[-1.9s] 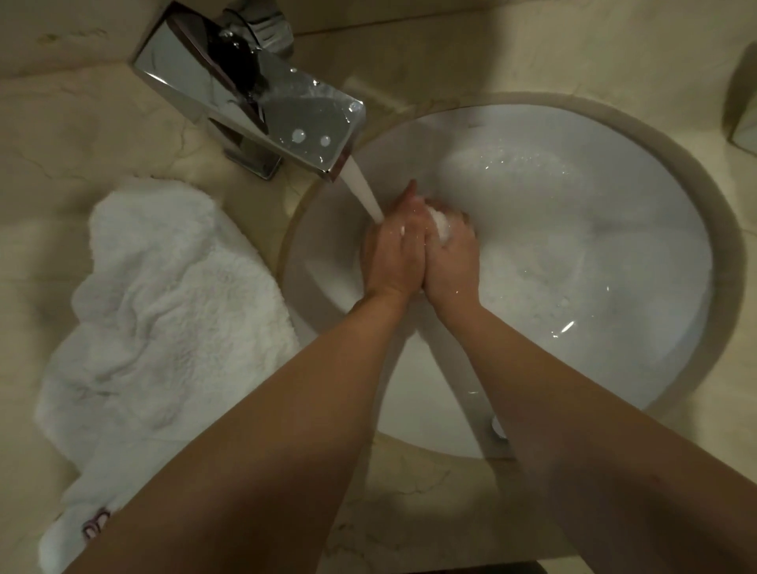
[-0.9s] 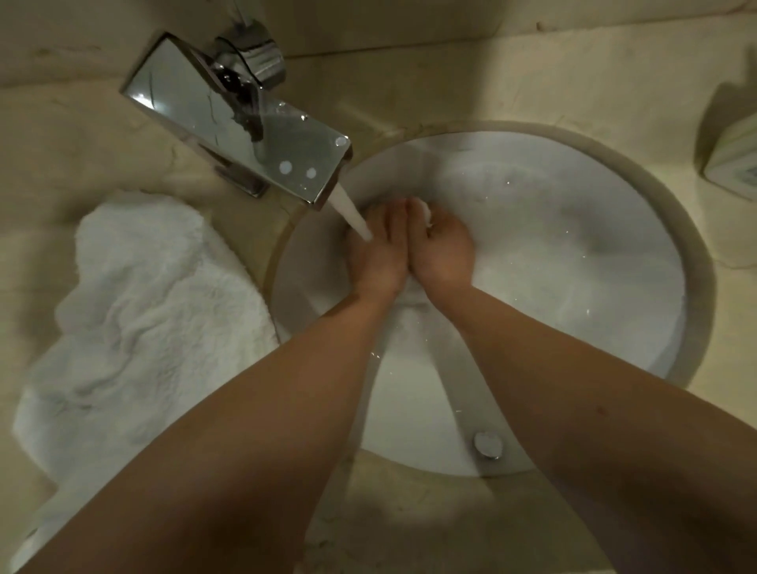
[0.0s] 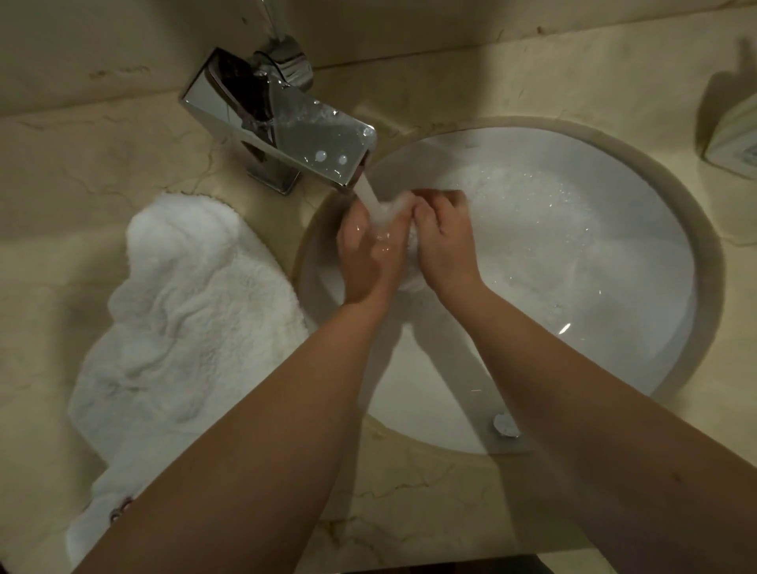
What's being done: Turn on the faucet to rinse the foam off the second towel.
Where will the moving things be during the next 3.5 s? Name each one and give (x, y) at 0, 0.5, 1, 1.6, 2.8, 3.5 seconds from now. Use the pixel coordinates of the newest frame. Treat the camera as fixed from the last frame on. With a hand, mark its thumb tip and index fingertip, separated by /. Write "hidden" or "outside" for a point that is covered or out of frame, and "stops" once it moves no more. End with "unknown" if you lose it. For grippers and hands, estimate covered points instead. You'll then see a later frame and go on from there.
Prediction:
white towel with dark navy emblem: (408, 231) (407, 252) (413, 241) (417, 242) (408, 239) (421, 250)
left hand: (405, 199)/(390, 201) (392, 199)/(417, 217) (401, 194)/(405, 216) (402, 188)/(408, 218) (402, 230)/(392, 219) (407, 216)/(401, 209)
right hand: (421, 199)/(405, 198) (400, 212)/(393, 219) (414, 202)/(409, 218) (446, 188)/(429, 214) (418, 203)/(410, 219) (423, 191)/(422, 204)

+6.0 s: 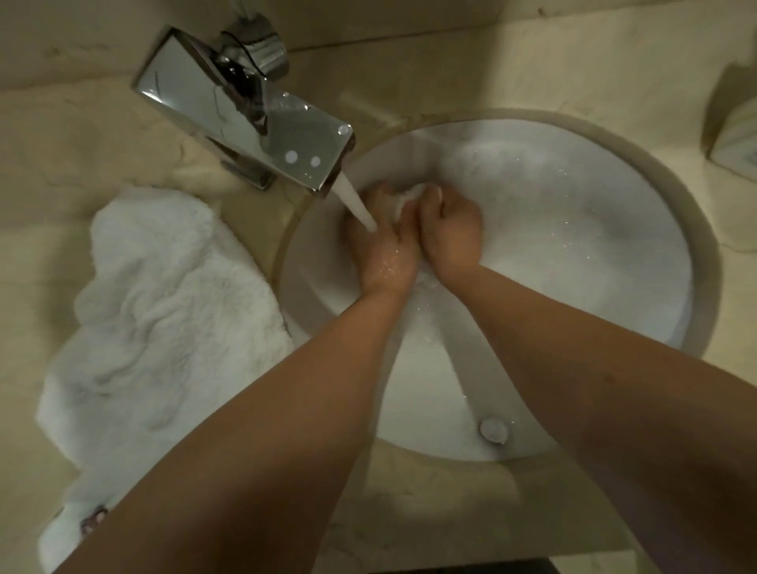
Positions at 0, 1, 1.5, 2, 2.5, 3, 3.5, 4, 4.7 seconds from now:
white towel with dark navy emblem: (410, 213) (400, 246) (395, 213) (403, 204) (392, 219) (389, 220) (394, 244) (406, 220) (403, 261)
left hand: (415, 210)/(370, 208) (385, 208)/(376, 204) (390, 208)/(380, 195) (396, 200)/(378, 190) (391, 190)/(368, 202) (394, 189)/(358, 181) (375, 205)/(380, 206) (388, 208)/(391, 222) (388, 201)/(394, 211)
right hand: (435, 189)/(426, 208) (403, 192)/(395, 206) (405, 194)/(398, 212) (411, 183)/(406, 204) (414, 189)/(422, 214) (414, 182)/(400, 206) (397, 198)/(380, 213) (408, 205)/(399, 223) (410, 198)/(408, 217)

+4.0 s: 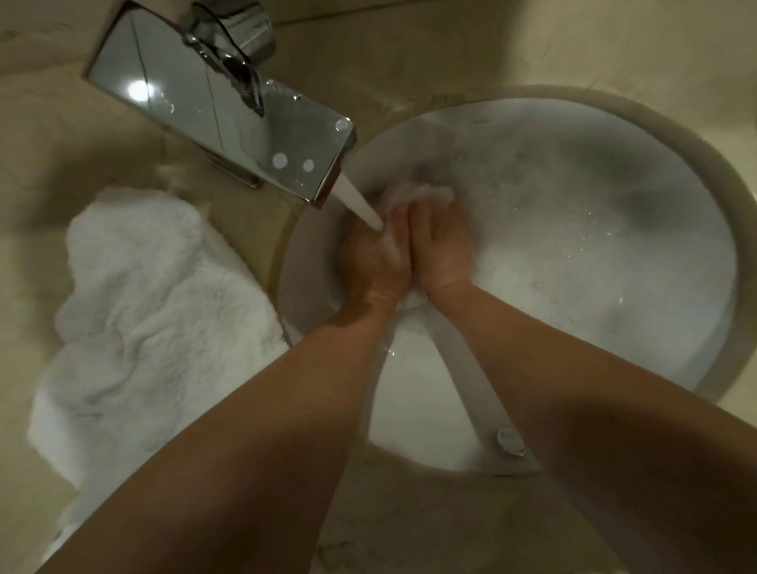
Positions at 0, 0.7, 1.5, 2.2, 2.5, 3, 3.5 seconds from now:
white towel with dark navy emblem: (414, 213) (411, 259) (407, 237) (413, 211) (416, 196) (416, 199) (407, 222)
left hand: (395, 201)/(397, 215) (394, 194)/(401, 205) (384, 196)/(387, 217) (394, 203)/(400, 207) (394, 195)/(396, 197) (405, 198)/(381, 202) (408, 196)/(362, 216)
right hand: (416, 198)/(406, 216) (419, 189)/(416, 210) (432, 198)/(421, 189) (413, 189)/(419, 192) (415, 184)/(421, 193) (424, 183)/(421, 192) (417, 182)/(423, 184)

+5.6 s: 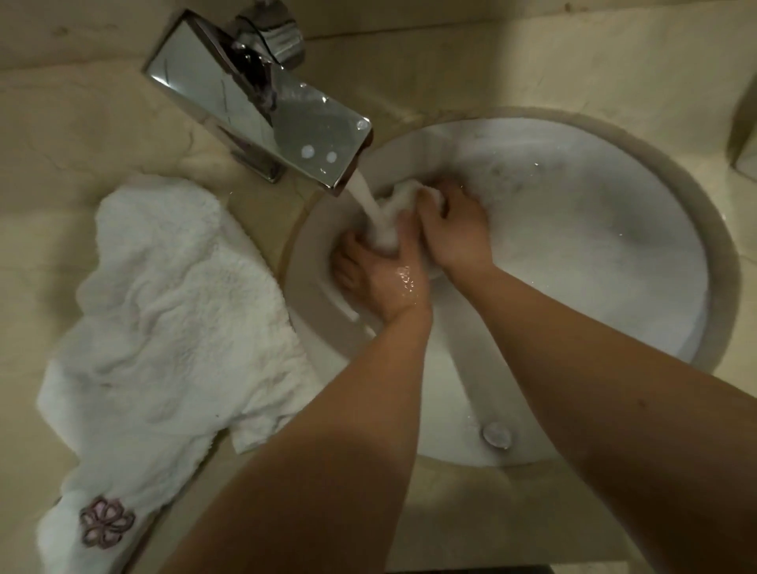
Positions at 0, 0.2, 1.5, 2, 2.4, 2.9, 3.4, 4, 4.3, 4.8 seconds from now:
white towel with dark navy emblem: (405, 219) (411, 227) (413, 210) (423, 205) (406, 202) (407, 242) (411, 244) (421, 218) (419, 203) (425, 208)
left hand: (404, 210)/(368, 233) (387, 196)/(374, 233) (397, 217)/(392, 211) (398, 200)/(391, 217) (392, 208)/(374, 214) (385, 213)/(377, 228) (398, 203)/(392, 195) (393, 206)/(403, 213) (404, 196)/(399, 195) (403, 198)/(390, 202)
right hand: (422, 192)/(426, 200) (421, 195)/(422, 208) (402, 203)/(414, 204) (406, 192)/(418, 191) (404, 209)/(415, 186) (424, 206)/(427, 213) (417, 190)/(424, 208) (408, 200)/(411, 214) (417, 194)/(421, 198) (420, 188)/(420, 197)

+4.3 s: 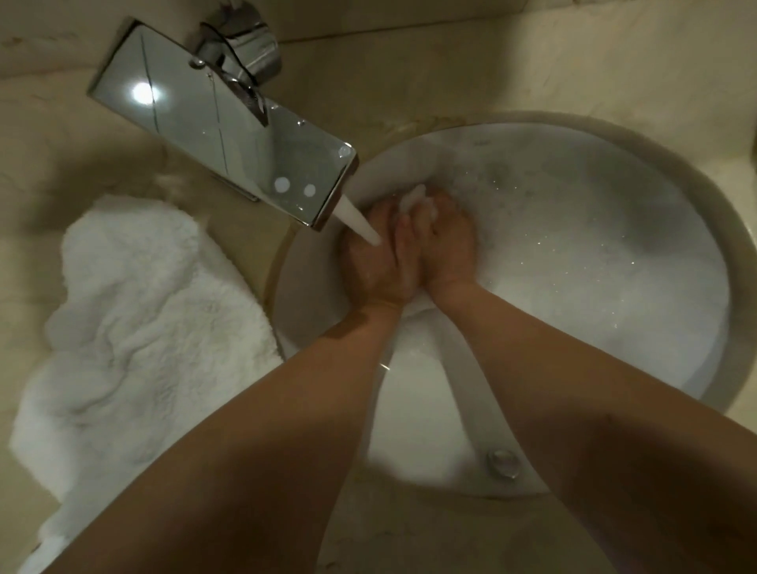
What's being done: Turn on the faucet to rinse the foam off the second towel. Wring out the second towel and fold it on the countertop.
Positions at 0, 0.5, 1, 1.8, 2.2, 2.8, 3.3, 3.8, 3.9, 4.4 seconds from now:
white towel with dark navy emblem: (415, 213) (422, 219) (404, 253) (412, 216) (421, 213) (423, 212) (410, 280) (387, 254) (382, 251) (343, 260)
left hand: (399, 208)/(394, 205) (398, 210)/(384, 212) (374, 210)/(368, 231) (392, 209)/(403, 218) (400, 204)/(398, 197) (400, 198)/(392, 203) (421, 215)/(423, 235) (338, 197)/(341, 208) (331, 194)/(357, 212) (273, 208)/(285, 218)
right hand: (413, 204)/(417, 207) (416, 198)/(417, 207) (430, 212)/(424, 204) (410, 205)/(417, 191) (418, 195)/(422, 198) (430, 186)/(422, 205) (426, 194)/(422, 203) (408, 172)/(402, 185) (405, 176)/(390, 192) (379, 176)/(347, 191)

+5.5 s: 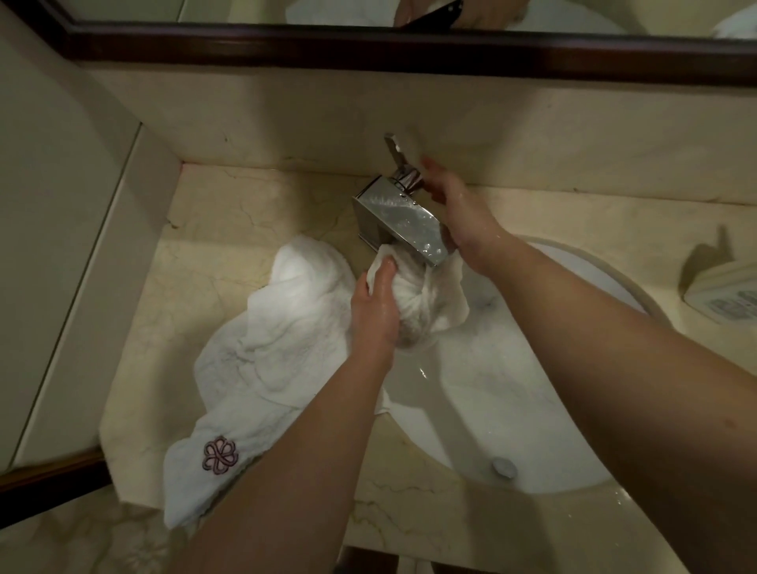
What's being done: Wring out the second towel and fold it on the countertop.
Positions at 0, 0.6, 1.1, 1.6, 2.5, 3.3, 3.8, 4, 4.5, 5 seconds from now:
white towel with dark navy emblem: (422, 296) (474, 345) (561, 318) (623, 300) (649, 214) outside outside outside (662, 331) (641, 329)
chrome faucet lever: (395, 150) (410, 139) stops
left hand: (395, 254)/(377, 264) (452, 289)/(437, 293) (479, 189)/(450, 208) (488, 123)/(479, 155) (492, 258)/(469, 160) unknown
right hand: (429, 165)/(414, 176) (518, 287)/(507, 317) (684, 281)/(734, 369) outside outside outside outside outside outside outside

